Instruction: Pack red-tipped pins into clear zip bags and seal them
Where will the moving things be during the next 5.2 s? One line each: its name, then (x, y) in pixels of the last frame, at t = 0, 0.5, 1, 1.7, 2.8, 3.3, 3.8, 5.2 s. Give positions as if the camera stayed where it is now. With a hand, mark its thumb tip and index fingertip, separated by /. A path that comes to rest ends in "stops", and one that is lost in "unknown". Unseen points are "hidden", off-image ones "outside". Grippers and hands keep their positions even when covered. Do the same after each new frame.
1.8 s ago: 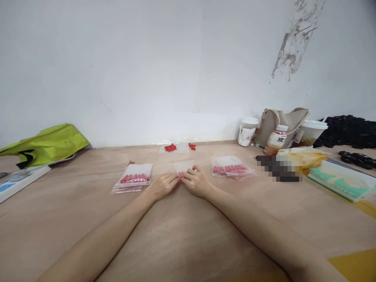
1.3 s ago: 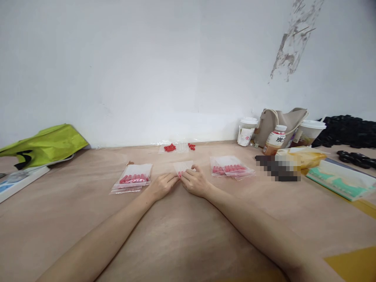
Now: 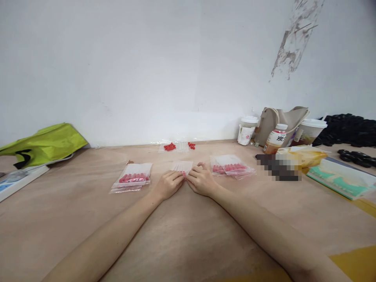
clear zip bag of red-tipped pins: (182, 168) (182, 169) (183, 170) (184, 168) (128, 172) (128, 177) hidden (116, 177)
clear zip bag of red-tipped pins: (231, 164) (231, 164) (231, 164) (231, 164) (231, 164) (221, 162) (187, 171) (190, 171)
left hand: (184, 179)/(187, 178) (182, 179)/(183, 180) (175, 179)/(178, 179) (170, 175)/(172, 178) (129, 172)/(129, 169) (150, 169)/(150, 166) (149, 172)/(150, 170) (180, 180)/(178, 183)
right hand: (188, 178)/(189, 179) (189, 177)/(190, 179) (195, 174)/(192, 176) (197, 172)/(195, 175) (234, 177)/(229, 169) (218, 158)/(216, 158) (188, 181)/(186, 179) (204, 175)/(203, 178)

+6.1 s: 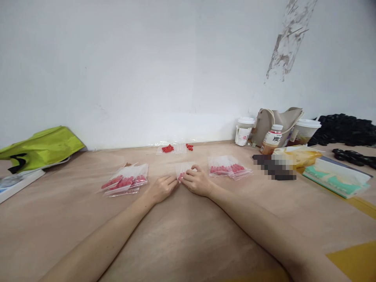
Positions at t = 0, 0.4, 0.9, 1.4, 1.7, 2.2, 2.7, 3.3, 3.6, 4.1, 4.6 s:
clear zip bag of red-tipped pins: (185, 172) (186, 172) (184, 173) (151, 168) (144, 177) stops
clear zip bag of red-tipped pins: (219, 167) (219, 167) (219, 167) (219, 167) (218, 167) (197, 172) (190, 172) (188, 172) stops
left hand: (176, 183)/(176, 185) (175, 182)/(176, 185) (173, 171)/(175, 170) (154, 167)/(153, 164) (147, 178)/(143, 176) (180, 184)/(182, 174) (182, 186)/(189, 182) (180, 183)/(184, 179) (180, 183)/(184, 183) (179, 183)/(180, 186) (179, 182)/(178, 184)
right hand: (184, 179)/(185, 182) (199, 175)/(200, 178) (199, 178)/(201, 180) (209, 173)/(212, 170) (220, 177)/(217, 170) (199, 177)/(195, 178) (201, 179)/(198, 178) (202, 179)/(196, 180) (201, 179)/(196, 180) (202, 178)/(202, 181) (189, 181)/(189, 182)

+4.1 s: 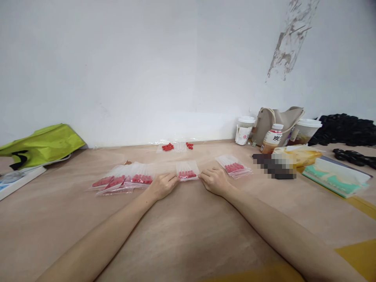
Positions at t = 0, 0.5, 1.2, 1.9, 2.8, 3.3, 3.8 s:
clear zip bag of red-tipped pins: (187, 171) (186, 170) (186, 170) (185, 172) (215, 166) stops
clear zip bag of red-tipped pins: (231, 164) (231, 164) (231, 164) (231, 164) (231, 164) (224, 159) (215, 152)
left hand: (179, 181)/(180, 184) (179, 180)/(178, 182) (178, 181)/(178, 183) (175, 180)/(174, 182) (176, 181)/(181, 175) (177, 181)/(180, 181) (177, 180)/(181, 175)
right hand: (202, 176)/(201, 179) (189, 179)/(189, 180) (191, 179)/(192, 180) (203, 178)/(205, 176) (230, 167)/(230, 165) unknown

